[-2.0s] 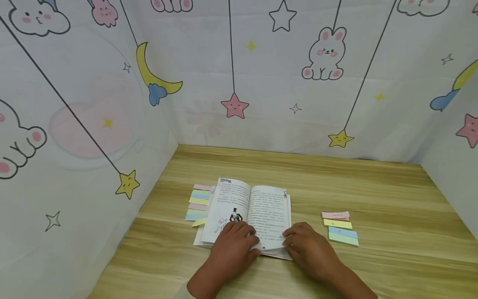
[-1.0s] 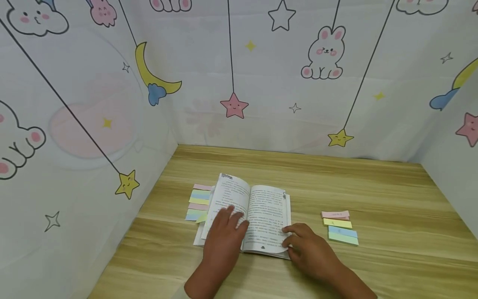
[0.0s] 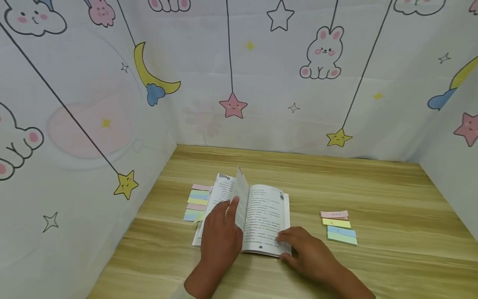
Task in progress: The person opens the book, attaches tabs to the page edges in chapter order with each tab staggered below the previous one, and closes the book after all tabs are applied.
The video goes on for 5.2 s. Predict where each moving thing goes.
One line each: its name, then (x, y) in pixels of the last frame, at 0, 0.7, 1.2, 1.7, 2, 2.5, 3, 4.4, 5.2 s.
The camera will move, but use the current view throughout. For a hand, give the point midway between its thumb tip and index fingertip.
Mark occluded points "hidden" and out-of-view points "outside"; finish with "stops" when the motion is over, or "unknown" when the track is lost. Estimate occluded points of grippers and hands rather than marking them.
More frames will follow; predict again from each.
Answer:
left hand: (231, 210) (254, 242) (247, 222) (226, 217) (252, 242) (249, 230) (227, 209) (232, 219) (253, 240)

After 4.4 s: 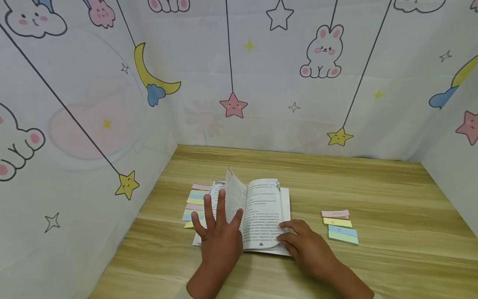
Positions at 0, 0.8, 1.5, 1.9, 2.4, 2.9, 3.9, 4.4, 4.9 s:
left hand: (233, 219) (254, 240) (243, 218) (228, 216) (251, 243) (249, 236) (249, 236) (252, 240) (246, 224)

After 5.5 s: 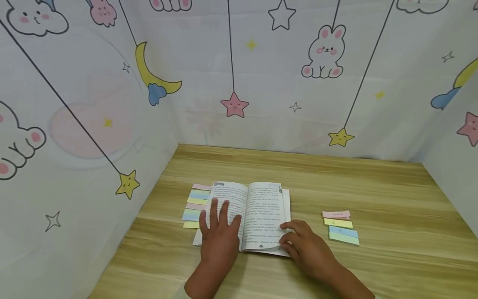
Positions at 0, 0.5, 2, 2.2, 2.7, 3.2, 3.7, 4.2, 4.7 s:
left hand: (234, 224) (252, 240) (254, 243) (252, 240) (237, 217) (243, 227) (254, 241) stops
right hand: (278, 244) (278, 242) (277, 242) (276, 238) (276, 241) (279, 244) (281, 246) (299, 222) (340, 208)

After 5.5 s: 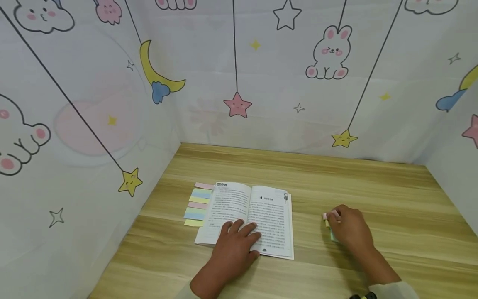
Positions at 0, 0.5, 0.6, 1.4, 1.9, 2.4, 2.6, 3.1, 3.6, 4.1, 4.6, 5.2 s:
pink sticky tab: (334, 215) (332, 215) (330, 216) (300, 243) (300, 243) (300, 243) (300, 243) (300, 244) (299, 243) hidden hidden hidden
right hand: (325, 213) (322, 210) (320, 210) (287, 237) (285, 241) (286, 242) (286, 242) (286, 242) (286, 241) (284, 245) stops

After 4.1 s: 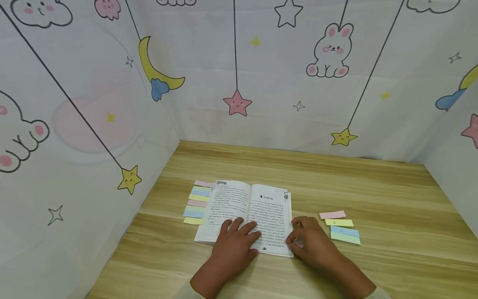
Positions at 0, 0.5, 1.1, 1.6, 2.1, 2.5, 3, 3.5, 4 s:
paperback book with illustrated cover: (247, 217) (247, 217) (248, 218) (248, 216) (249, 216) (261, 215) (268, 217) stops
right hand: (283, 243) (281, 241) (280, 241) (280, 242) (280, 241) (279, 242) (287, 245) (307, 233) (319, 225)

